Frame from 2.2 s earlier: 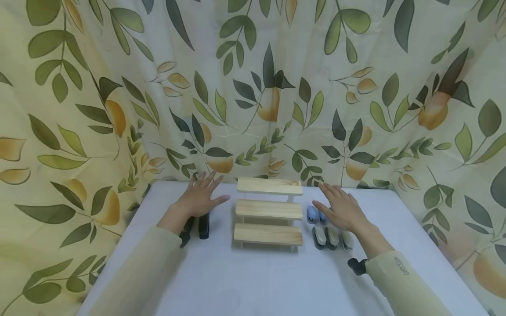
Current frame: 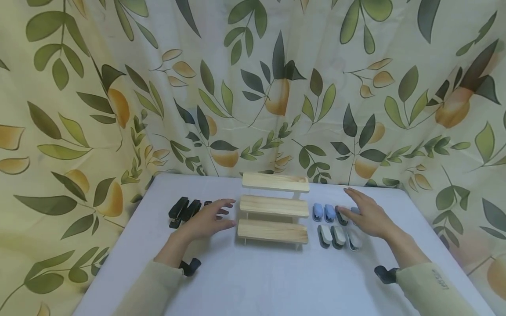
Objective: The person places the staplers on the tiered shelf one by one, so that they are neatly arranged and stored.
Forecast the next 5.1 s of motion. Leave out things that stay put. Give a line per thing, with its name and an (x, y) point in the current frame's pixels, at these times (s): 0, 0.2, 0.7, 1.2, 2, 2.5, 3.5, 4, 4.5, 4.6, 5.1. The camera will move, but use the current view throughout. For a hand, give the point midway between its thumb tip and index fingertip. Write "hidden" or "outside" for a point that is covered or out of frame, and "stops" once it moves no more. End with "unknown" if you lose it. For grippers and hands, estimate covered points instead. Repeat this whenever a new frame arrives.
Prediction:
left hand: (245, 211) (246, 216) (250, 220) (253, 224) stops
right hand: (349, 198) (351, 199) (356, 202) (358, 204) (362, 213) (362, 213) (361, 214) (361, 215) (360, 216) (361, 216) (363, 213)

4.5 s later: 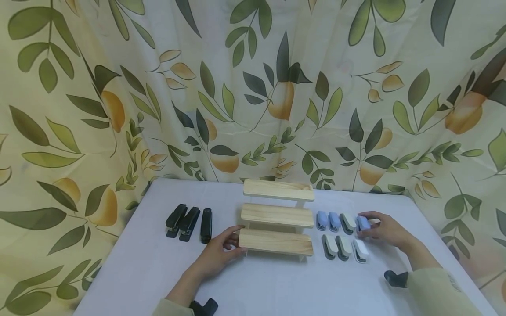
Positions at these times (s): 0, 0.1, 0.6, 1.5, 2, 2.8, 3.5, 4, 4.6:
small blue stapler: (363, 225) (364, 224) (366, 222) (362, 211) (353, 207) (341, 200) (329, 190) (320, 186) (310, 183)
right hand: (366, 224) (367, 224) (369, 221) (363, 210) (355, 207) (343, 200) (332, 191) (322, 188) (313, 184)

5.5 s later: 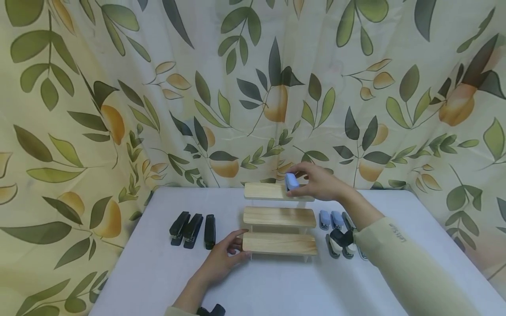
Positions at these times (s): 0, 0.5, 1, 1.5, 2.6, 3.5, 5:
small blue stapler: (292, 183) (281, 183) (272, 182) (263, 183) (255, 185) stops
right hand: (296, 184) (285, 184) (275, 185) (266, 186) (259, 186) stops

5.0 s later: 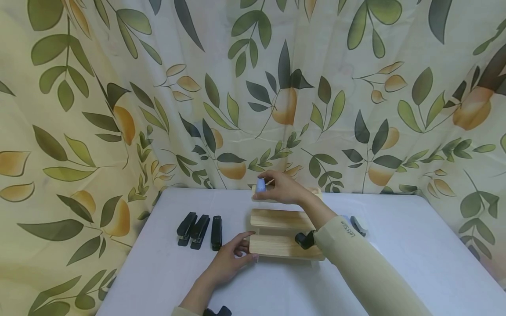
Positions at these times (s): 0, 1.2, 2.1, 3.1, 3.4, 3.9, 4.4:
right hand: (264, 186) (289, 183) (305, 181) (326, 186) (331, 189) (336, 195) (336, 205)

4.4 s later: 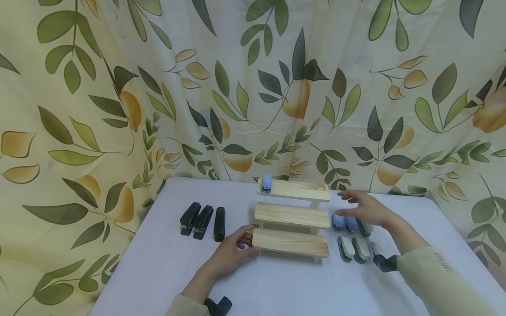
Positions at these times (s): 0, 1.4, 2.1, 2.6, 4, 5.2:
small blue stapler: (338, 221) (338, 220) (337, 220) (337, 220) (341, 210) (345, 192)
right hand: (343, 203) (342, 218) (342, 219) (340, 219) (344, 209) (348, 191)

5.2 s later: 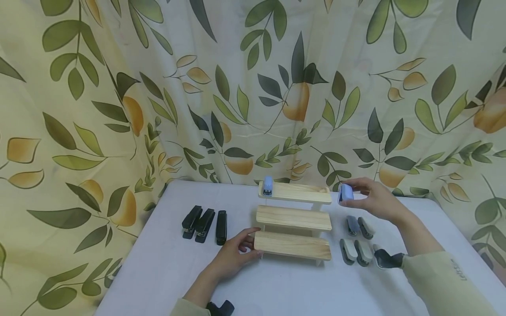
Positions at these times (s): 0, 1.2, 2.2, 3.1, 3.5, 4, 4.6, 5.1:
small blue stapler: (345, 194) (334, 185) (315, 184) (300, 184) (295, 184) (289, 185) stops
right hand: (349, 193) (338, 185) (319, 184) (305, 186) (300, 186) (294, 186) stops

